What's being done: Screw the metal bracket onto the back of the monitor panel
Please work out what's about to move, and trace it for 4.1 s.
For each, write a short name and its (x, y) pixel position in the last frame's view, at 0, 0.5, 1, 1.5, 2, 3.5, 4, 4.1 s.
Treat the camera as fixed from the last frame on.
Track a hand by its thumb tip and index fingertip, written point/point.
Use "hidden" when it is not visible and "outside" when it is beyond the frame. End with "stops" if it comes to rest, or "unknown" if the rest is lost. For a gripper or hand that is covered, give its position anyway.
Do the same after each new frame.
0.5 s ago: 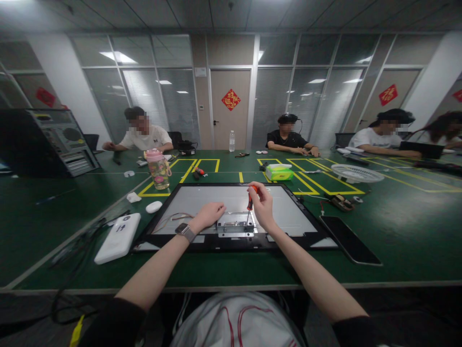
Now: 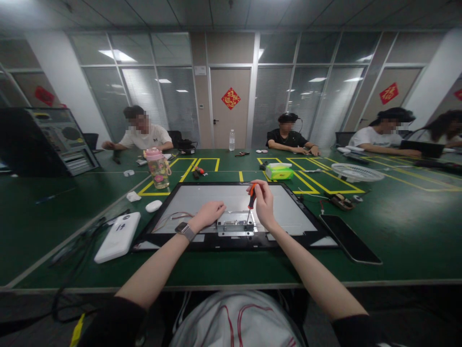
right hand: (257, 186)/(252, 185) (255, 187)/(250, 183) (253, 187)/(248, 184) (251, 188)/(248, 184) (250, 189)/(246, 184) stops

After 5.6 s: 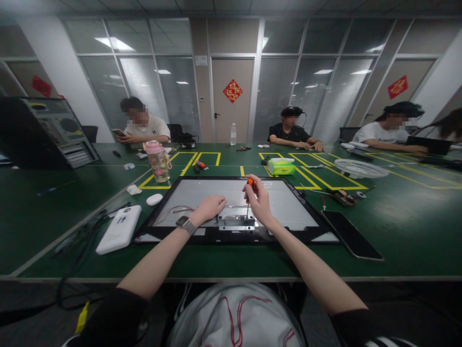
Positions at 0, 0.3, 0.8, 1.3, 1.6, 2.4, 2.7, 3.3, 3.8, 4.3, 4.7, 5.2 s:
right hand: (247, 187)/(245, 178) (247, 186)/(245, 178) (248, 187)/(246, 178) (248, 187)/(246, 178) (247, 186)/(246, 178) (247, 187)/(246, 178) (247, 187)/(245, 178) (250, 189)/(243, 180) (252, 187)/(246, 181) (250, 187)/(246, 180) (248, 186)/(246, 182) (258, 182)/(251, 178)

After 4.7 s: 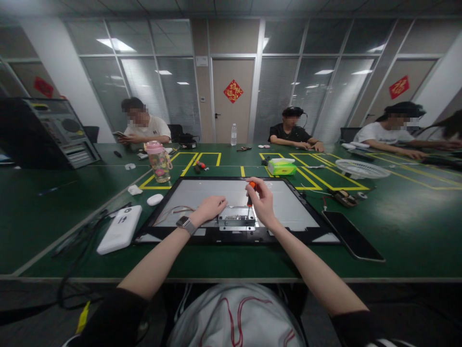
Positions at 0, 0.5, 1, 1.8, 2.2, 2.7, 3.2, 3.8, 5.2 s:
right hand: (249, 187)/(247, 182) (258, 183)/(251, 179) unknown

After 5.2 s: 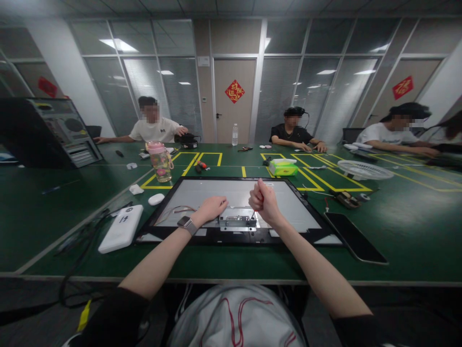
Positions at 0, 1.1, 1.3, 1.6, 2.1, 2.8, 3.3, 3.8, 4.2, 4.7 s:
red and black screwdriver: (256, 201) (257, 198) (253, 199) (252, 198) (254, 198) (251, 199) (251, 198) (248, 197) stops
right hand: (258, 180)/(262, 198) (260, 178)/(257, 189) (254, 185)/(251, 185) (247, 191)/(246, 187) (253, 188)/(250, 182) (249, 193)/(248, 187) (249, 192)/(247, 184) (245, 194)/(243, 184) (241, 199)/(238, 186) (242, 197)/(239, 185)

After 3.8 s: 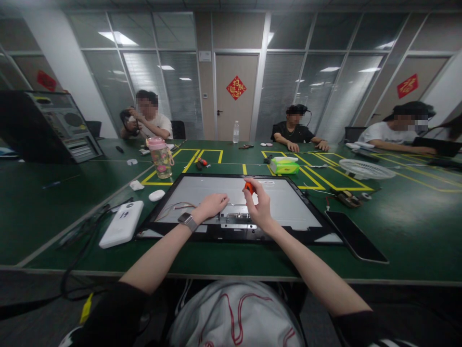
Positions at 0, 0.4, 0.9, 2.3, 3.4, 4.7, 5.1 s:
right hand: (247, 192)/(245, 182) (242, 196)/(240, 184) (243, 195)/(241, 182) (240, 197)/(238, 183) (238, 199)/(236, 184) stops

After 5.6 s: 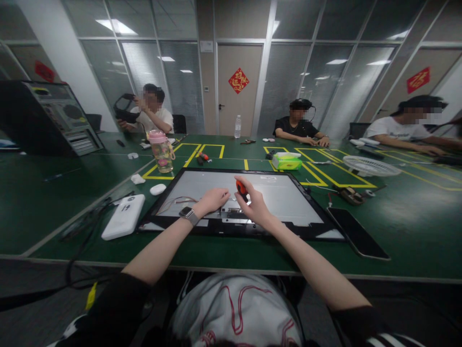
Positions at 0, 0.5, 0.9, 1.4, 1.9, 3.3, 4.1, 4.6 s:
red and black screwdriver: (243, 194) (241, 193) (240, 194) (240, 195) (239, 195) (252, 188) (259, 191) (258, 192)
right hand: (238, 196)/(235, 178) (236, 197)/(233, 178) (235, 198)/(231, 178) (234, 200)/(229, 180) (234, 199)/(229, 180) (249, 184)/(249, 174) (267, 178)/(259, 174) (263, 177)/(259, 176)

